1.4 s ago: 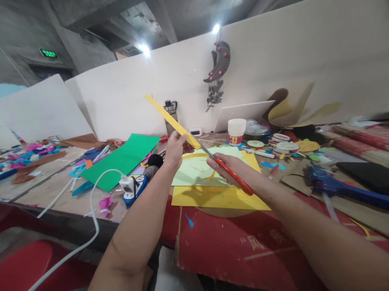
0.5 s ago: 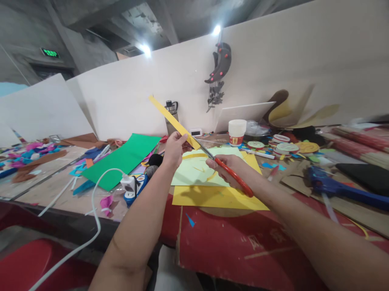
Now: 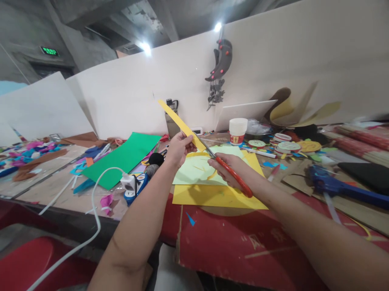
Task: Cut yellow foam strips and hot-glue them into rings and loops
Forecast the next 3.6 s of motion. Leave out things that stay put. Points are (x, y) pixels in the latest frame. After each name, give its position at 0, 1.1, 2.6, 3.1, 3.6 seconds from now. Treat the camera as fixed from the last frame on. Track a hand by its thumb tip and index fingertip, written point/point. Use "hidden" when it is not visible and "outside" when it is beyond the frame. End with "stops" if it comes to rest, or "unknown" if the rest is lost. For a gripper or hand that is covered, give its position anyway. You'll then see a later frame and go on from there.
wide yellow foam strip: (182, 125) (188, 130) (192, 140) (192, 141) (198, 141)
right hand: (208, 160)/(216, 168) (210, 162)/(214, 168) (210, 168)/(211, 171) (209, 168)/(211, 171) (215, 171)/(213, 170)

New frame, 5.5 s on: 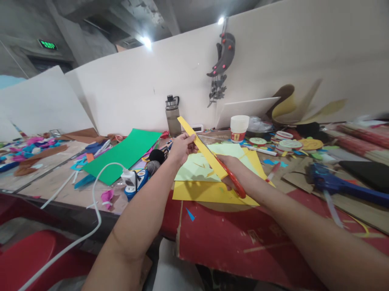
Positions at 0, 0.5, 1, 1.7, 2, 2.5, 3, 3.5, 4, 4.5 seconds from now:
wide yellow foam strip: (201, 146) (207, 150) (212, 156) (213, 162) (218, 167) (219, 168) (224, 177) (227, 178) (234, 191) (238, 201)
red-handled scissors: (227, 171) (235, 176) (227, 168) (225, 168) (226, 166) (228, 168) (227, 168) (227, 166) stops
left hand: (199, 134)/(194, 139) (203, 136)/(199, 140) (204, 137)/(200, 141) (198, 133)/(195, 139) (205, 138)/(201, 142) (206, 137)/(203, 141) (201, 135)/(197, 140) (202, 134)/(199, 140) (205, 137)/(200, 142) (207, 139)/(204, 143)

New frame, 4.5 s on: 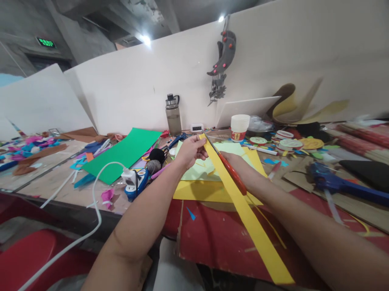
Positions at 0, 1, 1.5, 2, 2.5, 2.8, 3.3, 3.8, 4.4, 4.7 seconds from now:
wide yellow foam strip: (239, 200) (218, 165) (206, 151) (215, 150) (204, 140) (205, 141) (211, 138) (205, 132) (194, 131) (202, 129)
red-handled scissors: (226, 164) (234, 155) (247, 159) stops
blue hot glue gun: (334, 181) (334, 181) (334, 181) (334, 181) (334, 181) (334, 181) (334, 181) (334, 181) (330, 175) (324, 176)
thin yellow foam offcut: (269, 223) (290, 208) stops
left hand: (208, 138)/(204, 142) (182, 131)/(181, 136) (187, 126)/(190, 133) (210, 140)/(212, 137) (191, 130)/(194, 133) (193, 131)/(197, 134) (213, 138)/(215, 133) (212, 140)/(209, 130) (205, 134)/(200, 131) (212, 130)/(207, 129)
right hand: (217, 161)/(215, 163) (234, 151)/(237, 150) (214, 159)/(214, 170) (216, 148)/(209, 154) (228, 135)/(217, 138) (222, 141)/(216, 143) (220, 141)/(221, 149) (228, 135)/(229, 144) (345, 180)/(347, 174) (342, 180)/(331, 169)

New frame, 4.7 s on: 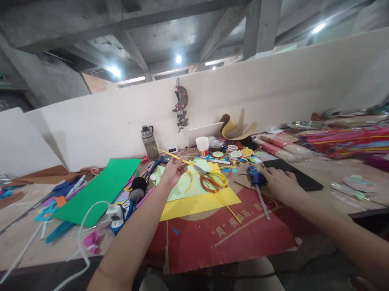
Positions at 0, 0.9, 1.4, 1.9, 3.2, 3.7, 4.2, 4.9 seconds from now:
wide yellow foam strip: (176, 158) (168, 158) (175, 158) (184, 147) (236, 163) (235, 171) (182, 147) (165, 154)
blue hot glue gun: (258, 177) (256, 159) (242, 161) (225, 162) (289, 144) (258, 143) (236, 149) (206, 157)
brown cardboard scrap: (243, 177) (237, 160) (222, 164) (203, 169) (248, 176) (242, 187) (244, 183) (244, 183)
left hand: (183, 158)/(180, 157) (171, 156)/(170, 156) (181, 160)/(179, 155) (195, 162)/(195, 160) (253, 178)/(244, 176) (238, 181)/(239, 182) (184, 152)/(191, 152) (163, 154)/(167, 150)
right hand: (266, 179)/(260, 172) (252, 164)/(256, 165) unknown

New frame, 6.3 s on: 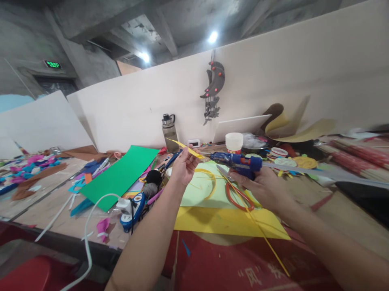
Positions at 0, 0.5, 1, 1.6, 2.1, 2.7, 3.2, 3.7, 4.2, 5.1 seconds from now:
wide yellow foam strip: (189, 150) (190, 150) (193, 149) (196, 150) (195, 149) (198, 150) (196, 149) (195, 149) (199, 149) (201, 150)
blue hot glue gun: (244, 164) (244, 165) (241, 166) (241, 166) (241, 167) (242, 165) (242, 166) (242, 166) (241, 167) (258, 159)
left hand: (187, 147)/(192, 144) (187, 147)/(193, 145) (192, 148)/(198, 145) (194, 149)/(202, 146) (194, 149)/(202, 146) (195, 150)/(202, 145) (194, 149)/(202, 146) (193, 149)/(201, 146) (197, 150)/(204, 145) (200, 151)/(207, 149)
right hand: (230, 172)/(227, 168) (230, 173)/(226, 166) (230, 174)/(225, 168) (229, 173)/(225, 168) (228, 176)/(223, 168) (230, 177)/(241, 187) (230, 177)/(242, 189) (230, 178)/(234, 185) (229, 178)/(229, 181) (241, 168)/(238, 175)

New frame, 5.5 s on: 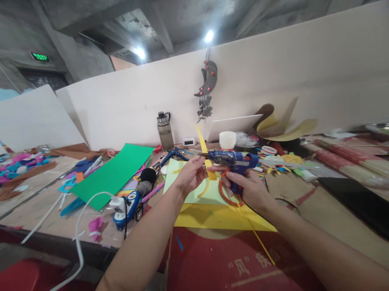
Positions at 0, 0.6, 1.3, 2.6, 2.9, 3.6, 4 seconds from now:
wide yellow foam strip: (204, 150) (200, 153) (194, 155) (206, 158) stops
blue hot glue gun: (239, 162) (238, 165) (245, 156) stops
left hand: (206, 158)/(209, 159) (201, 156)/(203, 151) (202, 154)/(198, 156) (212, 160)/(212, 161) (206, 158)/(209, 155) (211, 159)/(213, 160) (211, 160)/(212, 162)
right hand: (225, 173)/(227, 180) (223, 176)/(226, 188) (224, 165)/(229, 176) (222, 167)/(232, 181) (221, 166)/(229, 174) (220, 168)/(227, 172) (225, 164)/(231, 173)

